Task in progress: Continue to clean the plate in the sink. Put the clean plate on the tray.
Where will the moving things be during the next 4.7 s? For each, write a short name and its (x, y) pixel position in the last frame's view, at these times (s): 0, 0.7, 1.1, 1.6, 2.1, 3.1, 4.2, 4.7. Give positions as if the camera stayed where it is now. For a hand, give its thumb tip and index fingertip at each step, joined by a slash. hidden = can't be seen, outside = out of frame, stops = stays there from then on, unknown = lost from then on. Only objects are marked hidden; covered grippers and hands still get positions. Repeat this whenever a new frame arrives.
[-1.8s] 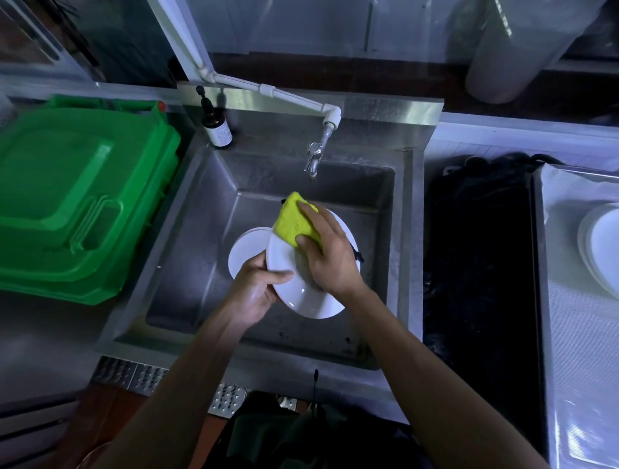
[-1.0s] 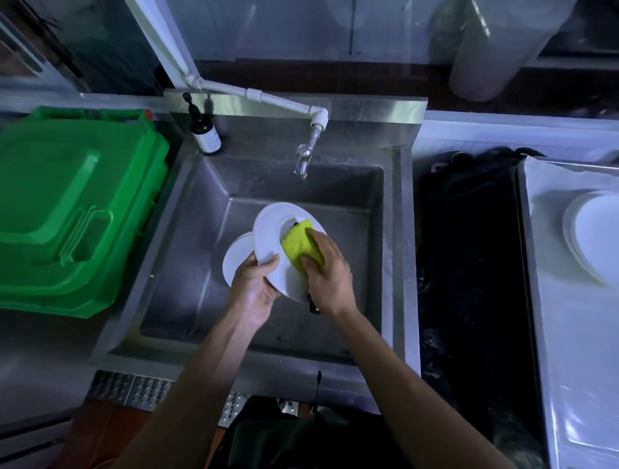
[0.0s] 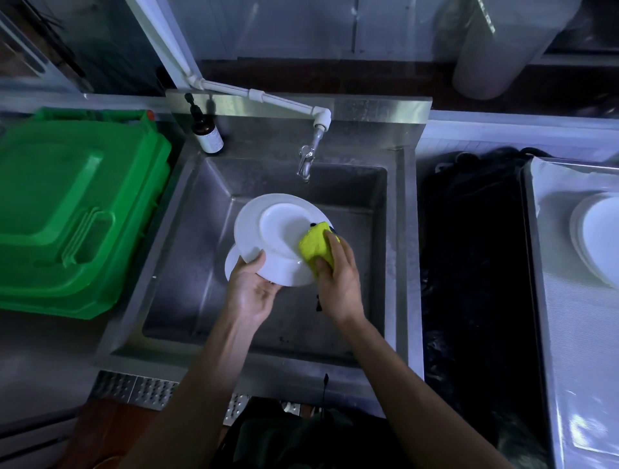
yellow cleaning cloth: (317, 246) (330, 216) (307, 216) (284, 237) (321, 254) outside outside outside
white round plate: (284, 240) (303, 259) (305, 268) (292, 261) (295, 236) (604, 226) outside outside
left hand: (267, 251)/(268, 238) (276, 273)/(283, 251) (284, 279)/(292, 258) (282, 270)/(285, 251) (278, 251)/(275, 252) (548, 244)/(595, 249) (605, 281)/outside (598, 277)/outside
right hand: (319, 259)/(329, 233) (335, 227)/(337, 198) (313, 236)/(312, 199) (292, 257)/(288, 221) (328, 274)/(328, 237) outside outside outside

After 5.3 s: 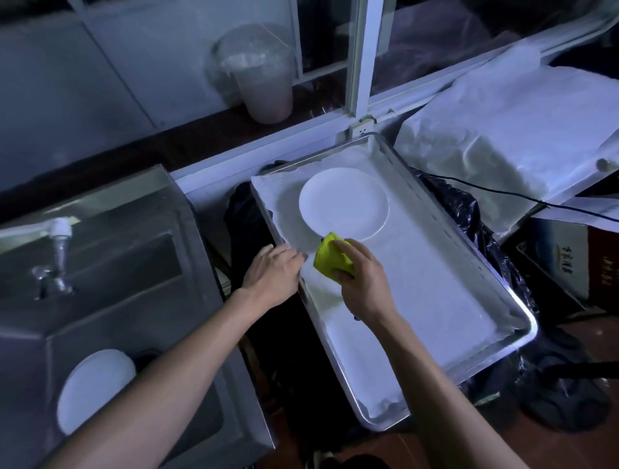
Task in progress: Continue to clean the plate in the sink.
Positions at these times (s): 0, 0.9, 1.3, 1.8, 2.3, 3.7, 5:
yellow cleaning cloth: (333, 257) (37, 366) (35, 386) (58, 390) (69, 389) (35, 391) outside
white round plate: (98, 392) (98, 392) (98, 392) (98, 392) (95, 392) (63, 396) (44, 384)
left hand: (295, 269)/(299, 263) (28, 422)/(36, 401) (25, 432)/(29, 420) (58, 428)/(62, 420) (56, 428)/(60, 422) (32, 436)/(32, 412) outside
right hand: (344, 274)/(334, 241) (55, 379)/(34, 352) (47, 391)/(30, 374) (72, 392)/(54, 378) (81, 393)/(66, 378) (49, 401)/(35, 376) outside

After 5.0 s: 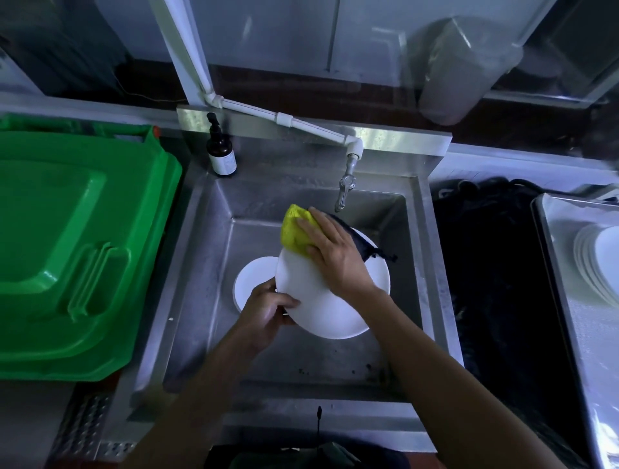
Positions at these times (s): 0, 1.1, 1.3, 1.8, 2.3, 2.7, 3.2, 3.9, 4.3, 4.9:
yellow cleaning cloth: (300, 230) (310, 278) (300, 275) (325, 267) (308, 245) (291, 271) (291, 245) (341, 239) (303, 265) (346, 258)
white round plate: (333, 282) (312, 261) (307, 259) (304, 267) (331, 289) (331, 285) (333, 281) (309, 251) (310, 247) (307, 252)
left hand: (297, 305)/(306, 279) (292, 283)/(293, 270) (288, 281)/(290, 270) (279, 303)/(283, 279) (296, 317)/(307, 291) (295, 310)/(308, 291) (295, 307)/(307, 286) (288, 287)/(291, 267) (287, 291)/(291, 266) (283, 292)/(285, 268)
right hand: (311, 243)/(304, 217) (315, 298)/(316, 268) (302, 293)/(308, 265) (332, 287)/(333, 258) (319, 263)/(312, 236) (295, 294)/(293, 264) (306, 263)/(297, 236) (351, 265)/(350, 234) (306, 288)/(310, 256) (339, 272)/(362, 245)

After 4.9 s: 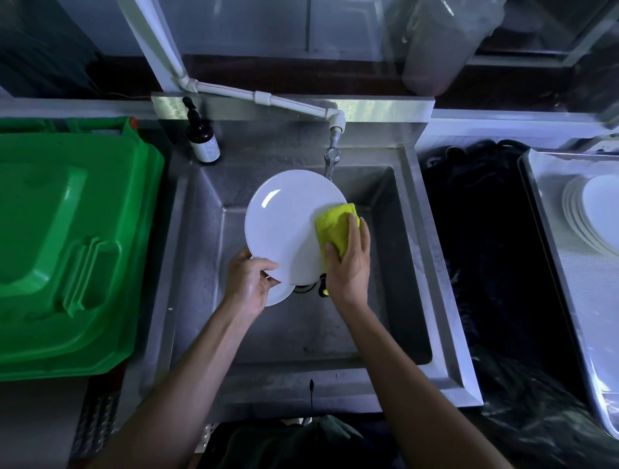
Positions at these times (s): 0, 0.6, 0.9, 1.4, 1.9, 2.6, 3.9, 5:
yellow cleaning cloth: (337, 229) (341, 217) (334, 212) (325, 215) (321, 228) (316, 251) (281, 233) (315, 197)
white round plate: (297, 227) (300, 244) (301, 248) (296, 241) (295, 235) (293, 239) (280, 222) (309, 256)
left hand: (276, 268)/(277, 245) (263, 267)/(275, 248) (262, 261)/(273, 249) (260, 241)/(274, 237) (254, 254)/(263, 231) (271, 235)/(280, 235) (264, 233)/(274, 224) (288, 270)/(295, 254)
right hand: (331, 244)/(352, 215) (335, 230)/(350, 189) (329, 228)/(345, 188) (331, 232)/(332, 196) (330, 233)/(329, 206) (323, 254)/(319, 226) (290, 253)/(289, 223) (325, 213)/(319, 181)

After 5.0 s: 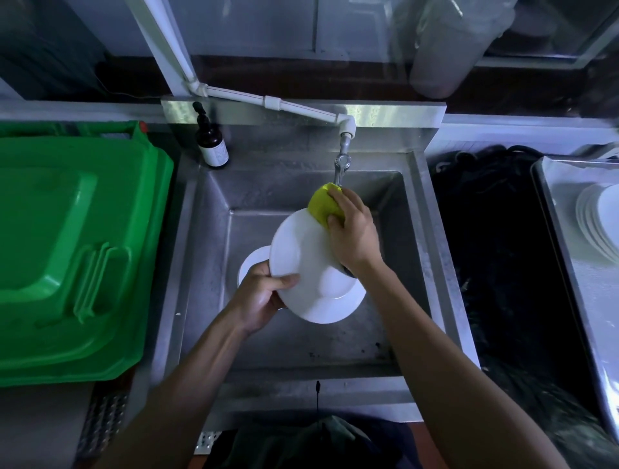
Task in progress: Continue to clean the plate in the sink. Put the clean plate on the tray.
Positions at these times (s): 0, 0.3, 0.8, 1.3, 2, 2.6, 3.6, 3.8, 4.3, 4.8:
yellow cleaning cloth: (326, 205) (292, 215) (300, 212) (320, 226) (296, 252) (335, 246) (298, 223) (293, 237) (319, 257) (394, 261)
white round plate: (319, 265) (321, 267) (319, 266) (311, 256) (299, 243) (301, 241) (309, 268) (309, 266) (306, 255) (352, 239)
left hand: (299, 280)/(305, 263) (305, 276)/(311, 258) (302, 273)/(309, 258) (302, 261)/(307, 252) (274, 243)/(291, 242) (280, 248)/(292, 244) (290, 273)/(296, 266) (292, 273)/(296, 265) (292, 268)/(298, 255) (346, 251)/(338, 256)
right hand: (336, 221)/(331, 189) (306, 235)/(294, 201) (311, 230)/(307, 201) (327, 248)/(327, 215) (309, 272)/(303, 243) (342, 269)/(343, 234) (309, 246)/(302, 210) (302, 261)/(295, 222) (326, 278)/(321, 244) (395, 281)/(396, 245)

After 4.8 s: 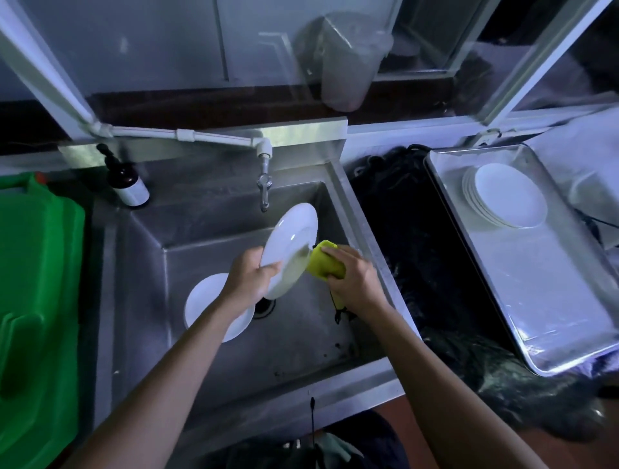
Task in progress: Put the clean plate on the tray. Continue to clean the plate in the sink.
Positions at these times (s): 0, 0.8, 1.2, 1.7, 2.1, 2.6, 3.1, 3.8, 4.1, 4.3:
yellow cleaning cloth: (326, 262) (516, 216) (581, 226) (575, 238) (563, 244) (558, 245) (545, 226) (313, 239) (244, 267) (226, 275)
white round plate: (288, 250) (435, 183) (496, 182) (492, 192) (486, 199) (490, 196) (490, 196) (490, 196) hidden hidden
left hand: (280, 263)/(275, 269) (453, 198)/(474, 188) (517, 192)/(540, 187) (511, 210)/(527, 200) (498, 225)/(520, 209) (507, 221)/(521, 207) (475, 231)/(484, 224) (267, 286)/(270, 277) (203, 318)/(197, 304) (193, 323)/(186, 313)
right hand: (330, 280)/(325, 247) (515, 232)/(518, 202) (578, 239)/(584, 213) (572, 251)/(577, 228) (560, 256)/(564, 235) (556, 258)/(558, 235) (542, 243)/(547, 215) (315, 253)/(309, 226) (249, 278)/(239, 254) (234, 286)/(223, 266)

